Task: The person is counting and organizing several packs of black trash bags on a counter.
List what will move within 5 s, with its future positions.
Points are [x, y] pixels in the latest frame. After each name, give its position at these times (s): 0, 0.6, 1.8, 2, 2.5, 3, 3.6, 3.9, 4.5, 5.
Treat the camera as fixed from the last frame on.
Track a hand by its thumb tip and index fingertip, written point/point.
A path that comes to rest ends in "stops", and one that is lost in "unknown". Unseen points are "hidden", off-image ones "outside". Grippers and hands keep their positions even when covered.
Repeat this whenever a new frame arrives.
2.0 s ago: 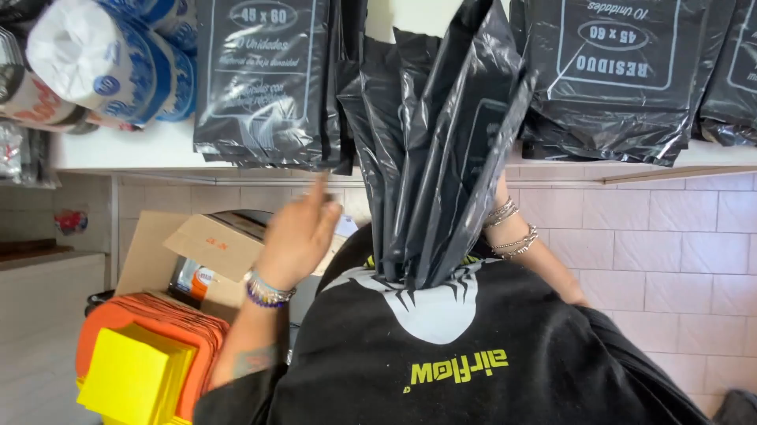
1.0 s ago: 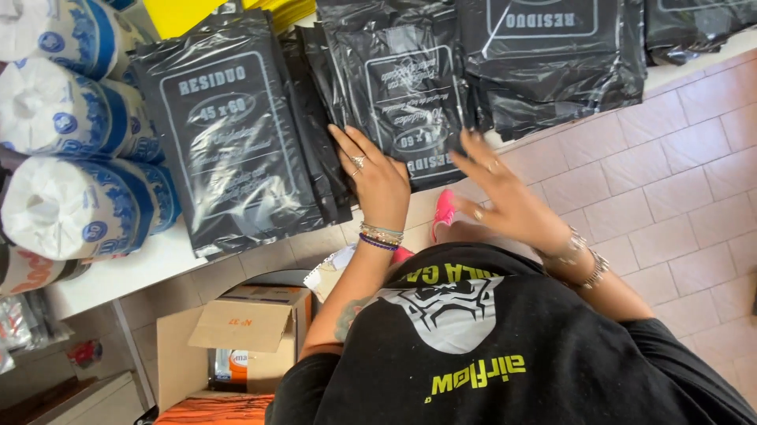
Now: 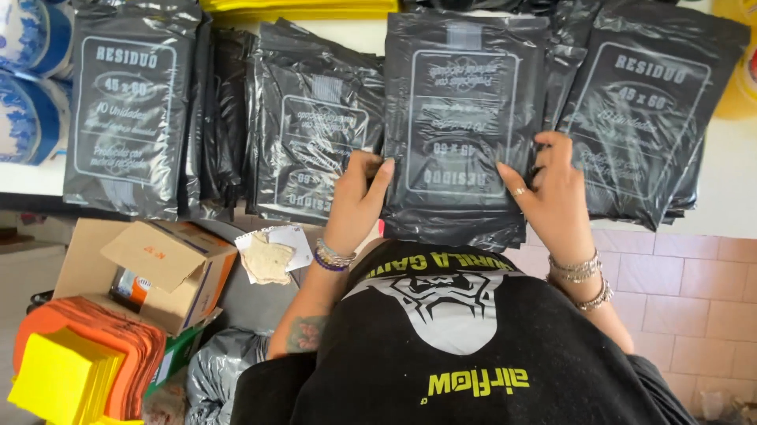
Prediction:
stack of black trash bag packs: [461, 130] [460, 127] [493, 142] [515, 145] [418, 146] [422, 155] [436, 149] [430, 151] [431, 158] [434, 159]
left hand: [390, 163]/[383, 167] [379, 154]/[374, 145] [454, 217]/[416, 182] [441, 168]/[422, 155] [390, 145]/[398, 111] [374, 163]/[395, 99] [394, 167]/[371, 177] [363, 156]/[349, 134] [357, 173]/[365, 141] [350, 168]/[342, 128]
right hand: [505, 166]/[540, 143] [505, 173]/[540, 174] [546, 201]/[552, 192] [588, 181]/[587, 167] [418, 217]/[402, 147] [437, 195]/[439, 168] [443, 194]/[426, 154] [441, 185]/[432, 150] [450, 185]/[439, 159] [458, 176]/[461, 168]

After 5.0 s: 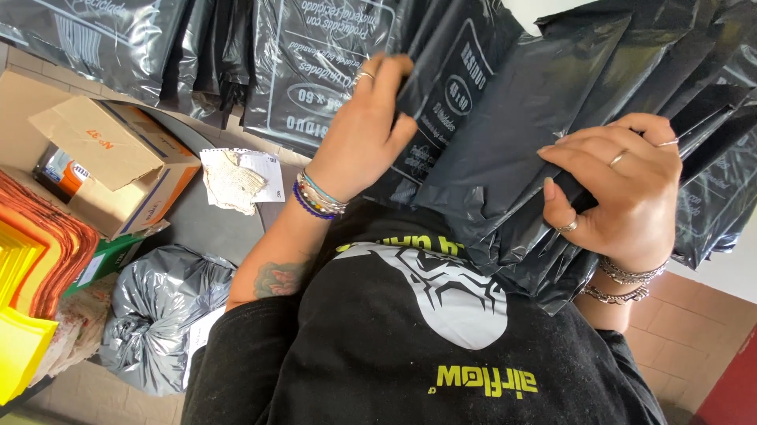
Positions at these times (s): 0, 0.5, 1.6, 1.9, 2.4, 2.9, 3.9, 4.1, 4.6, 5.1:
stack of black trash bag packs: [532, 142] [534, 137] [533, 123] [533, 124] [519, 122] [515, 120] [515, 125] [511, 128] [506, 132] [506, 125]
left hand: [401, 118]/[409, 64] [381, 127]/[395, 67] [480, 212]/[519, 178] [482, 202]/[470, 156] [491, 231]/[488, 177] [498, 221]/[461, 187] [483, 182]/[510, 140] [459, 149]/[437, 158] [427, 165]/[455, 143] [521, 226]/[511, 190]
right hand: [549, 170]/[545, 161] [585, 170]/[560, 176] [600, 184]/[560, 168] [587, 185]/[552, 166] [584, 175]/[553, 162] [589, 173]/[558, 170] [579, 176]/[548, 179] [567, 173]/[549, 171] [591, 181]/[567, 187] [610, 186]/[583, 187]

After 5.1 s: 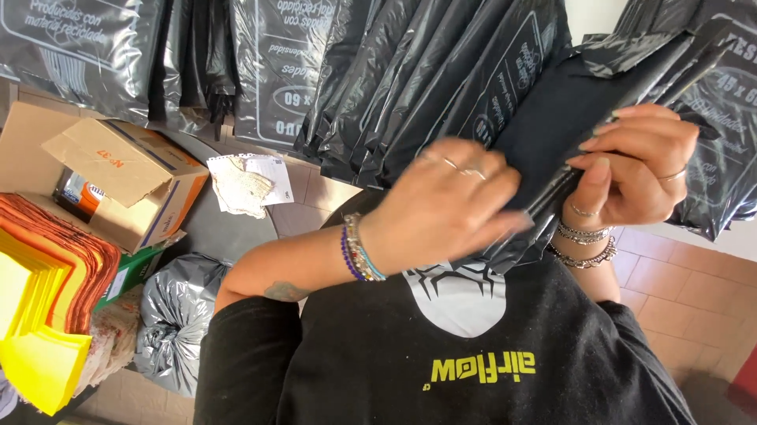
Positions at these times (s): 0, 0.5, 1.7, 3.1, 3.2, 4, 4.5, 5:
stack of black trash bag packs: [491, 112] [495, 115] [512, 111] [488, 97] [500, 95] [532, 88] [498, 56] [510, 77]
stack of black trash bag packs: [719, 130] [719, 130] [719, 130] [719, 130] [719, 130] [719, 130] [719, 130] [738, 105]
left hand: [515, 215]/[502, 178] [468, 171]/[480, 165] [515, 205]/[492, 200] [458, 72]/[414, 87] [483, 93]/[443, 92] [448, 84]/[470, 65] [464, 110]/[463, 13] [693, 196]/[651, 126]
right hand: [602, 167]/[578, 169] [600, 174]/[581, 172] [662, 205]/[608, 206] [521, 169]/[571, 121] [522, 162]/[567, 110] [516, 152]/[593, 87] [483, 124]/[570, 43] outside

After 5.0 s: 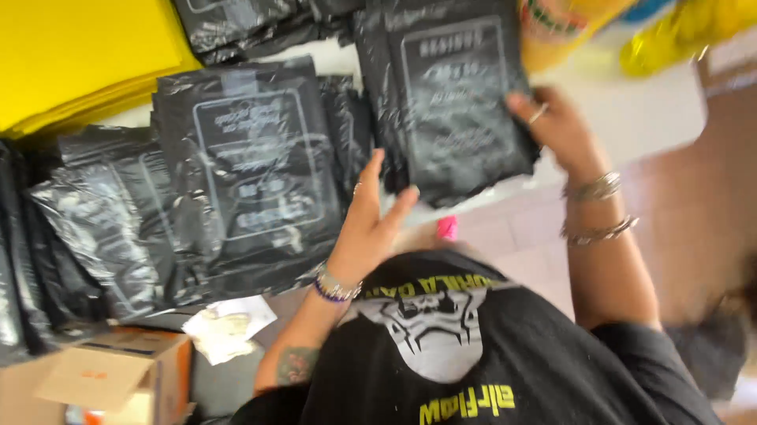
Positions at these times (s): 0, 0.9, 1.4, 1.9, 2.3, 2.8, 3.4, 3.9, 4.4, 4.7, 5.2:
stack of black trash bag packs: [450, 100] [479, 92] [519, 63] [534, 58] [516, 78] [520, 76] [524, 70] [524, 74] [507, 82] [512, 80] [516, 73]
left hand: [408, 198]/[373, 159] [479, 107]/[430, 128] [511, 99]/[477, 119] [503, 125]/[490, 77] [514, 132]/[464, 140] [468, 147]/[472, 85] [510, 138]/[479, 129] [494, 155]/[474, 144] [565, 124]/[496, 81] [551, 125]/[510, 75] [518, 123]/[508, 113]
right hand: [500, 106]/[516, 104] [510, 98]/[510, 106] [612, 81]/[568, 61] [599, 89]/[520, 96] [593, 89]/[513, 103] [571, 100]/[515, 108] [609, 80]/[542, 94] [607, 84]/[547, 94] [604, 84]/[543, 89] [604, 89]/[549, 88] [612, 86]/[547, 98]

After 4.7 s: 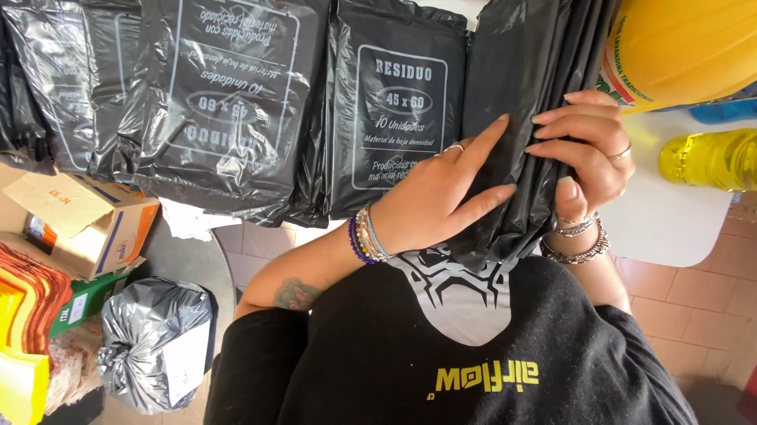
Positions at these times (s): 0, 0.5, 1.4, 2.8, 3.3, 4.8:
stack of black trash bag packs: [491, 124] [489, 124] [486, 123] [471, 115] [474, 113] [428, 111]
left hand: [509, 192]/[505, 114] [471, 174]/[468, 158] [523, 195]/[518, 176] [519, 183]/[514, 161] [513, 175]/[562, 143] [359, 142]/[337, 133]
right hand: [572, 187]/[534, 150] [575, 190]/[523, 161] [590, 191]/[554, 165] [590, 196]/[544, 159] [605, 189]/[567, 166] [456, 156]/[494, 173]

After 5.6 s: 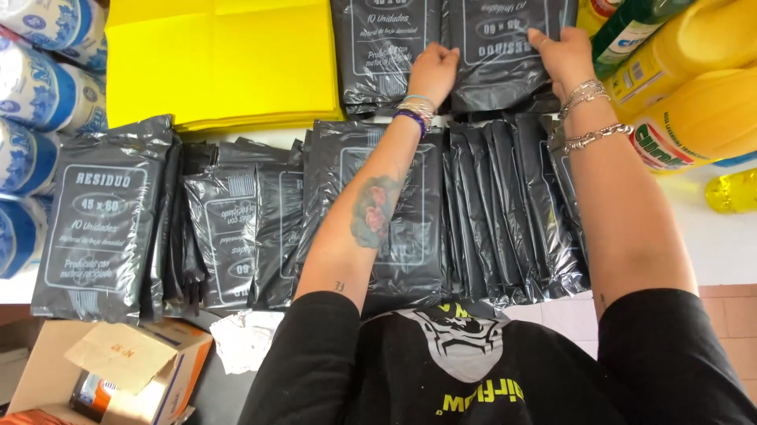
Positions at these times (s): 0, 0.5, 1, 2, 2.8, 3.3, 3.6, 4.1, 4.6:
stack of black trash bag packs: [511, 210] [499, 211] [485, 213] stops
stack of black trash bag packs: [506, 50] [515, 56] [528, 32] [505, 40] [507, 29] [507, 31] [532, 12] [543, 3] [540, 23]
left hand: [456, 50]/[450, 58] [454, 54]/[446, 62] [501, 14]/[489, 28] [498, 62]/[476, 41] [477, 57]/[462, 40] [473, 56]/[475, 42] outside/[478, 7] [550, 16]/outside [530, 31]/outside
right hand: [532, 32]/[546, 38] [537, 245]/[546, 199] [556, 201]/[561, 174] [544, 29]/[559, 49] outside outside outside [568, 19]/outside [570, 43]/[585, 28]

